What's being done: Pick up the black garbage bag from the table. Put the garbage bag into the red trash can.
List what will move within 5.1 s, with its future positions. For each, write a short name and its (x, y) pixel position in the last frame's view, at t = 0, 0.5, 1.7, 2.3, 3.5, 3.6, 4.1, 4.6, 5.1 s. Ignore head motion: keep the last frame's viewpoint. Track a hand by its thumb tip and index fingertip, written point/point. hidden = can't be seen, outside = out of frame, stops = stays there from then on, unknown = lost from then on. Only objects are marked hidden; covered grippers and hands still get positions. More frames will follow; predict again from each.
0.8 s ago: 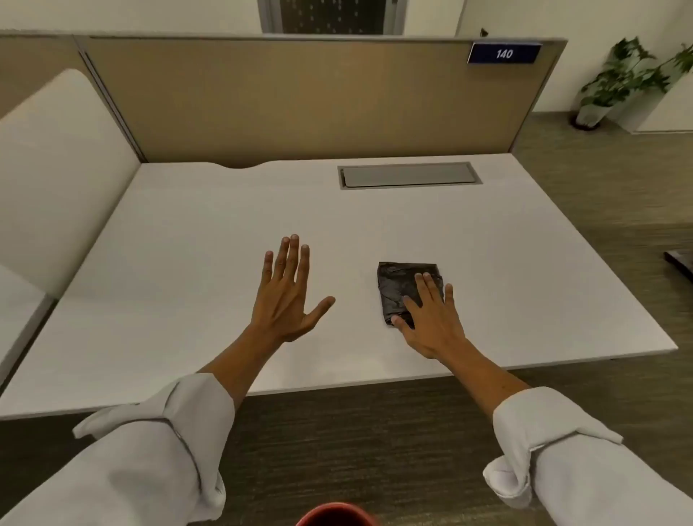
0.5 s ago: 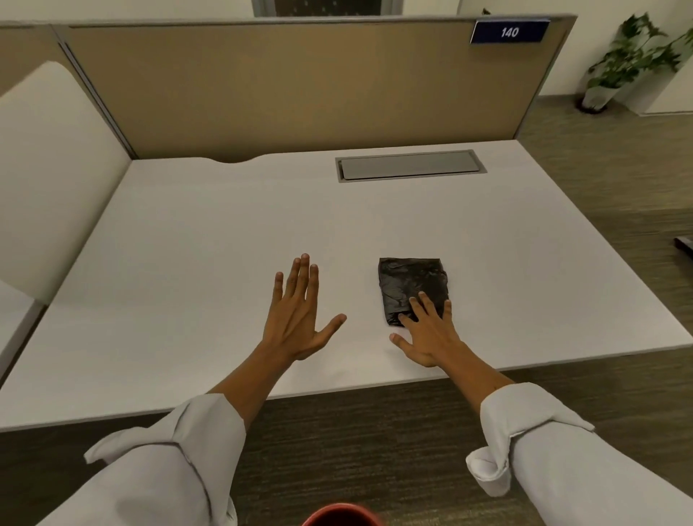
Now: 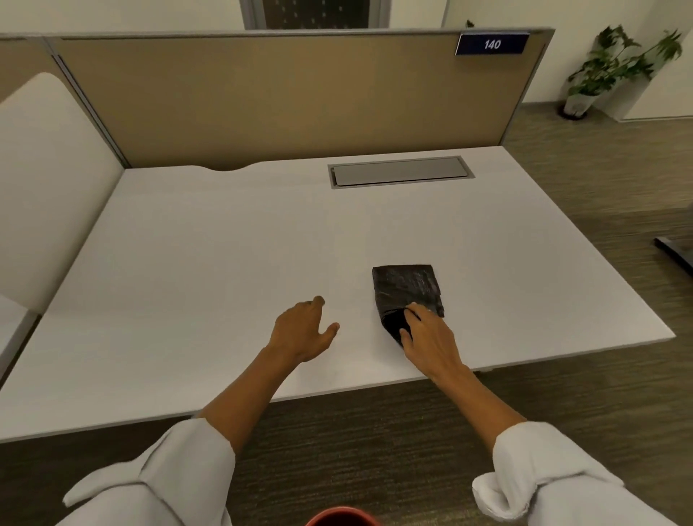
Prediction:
black garbage bag: (405, 314) (380, 411) outside outside outside outside outside outside outside
left hand: (337, 323)/(320, 297) (395, 473)/(363, 390) outside outside outside outside outside outside outside
right hand: (406, 328)/(407, 314) (407, 400)/(405, 390) outside outside outside outside outside (385, 521)/(384, 515) outside

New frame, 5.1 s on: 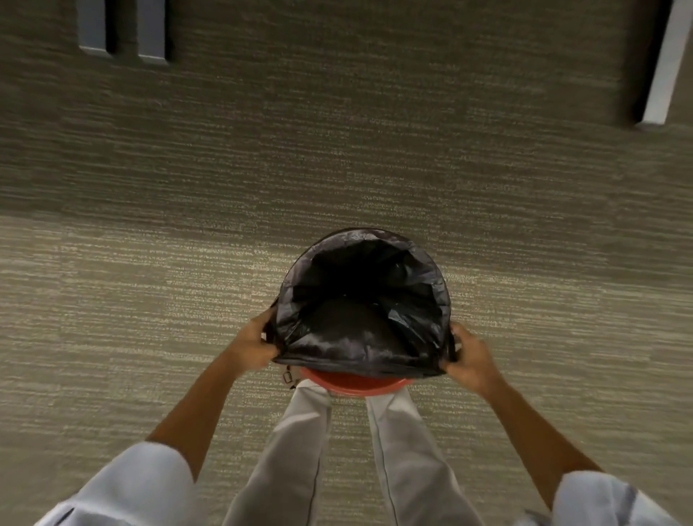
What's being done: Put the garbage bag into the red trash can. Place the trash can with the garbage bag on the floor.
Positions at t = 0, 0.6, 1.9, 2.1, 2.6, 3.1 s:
black garbage bag: (362, 304) (363, 307) (363, 306) (365, 309) (397, 291) (600, 182)
red trash can: (362, 316) (362, 316) (363, 308) (364, 310) (392, 293) (584, 185)
left hand: (280, 353)/(289, 310) (279, 360)/(287, 352) (274, 322)/(282, 317) (280, 307)/(295, 310) (305, 250)/(309, 265) (607, 75)/(563, 73)
right hand: (435, 364)/(436, 333) (420, 371)/(419, 369) (442, 298)/(425, 304) (445, 299)/(431, 309) (473, 312)/(479, 308) (625, 260)/(638, 258)

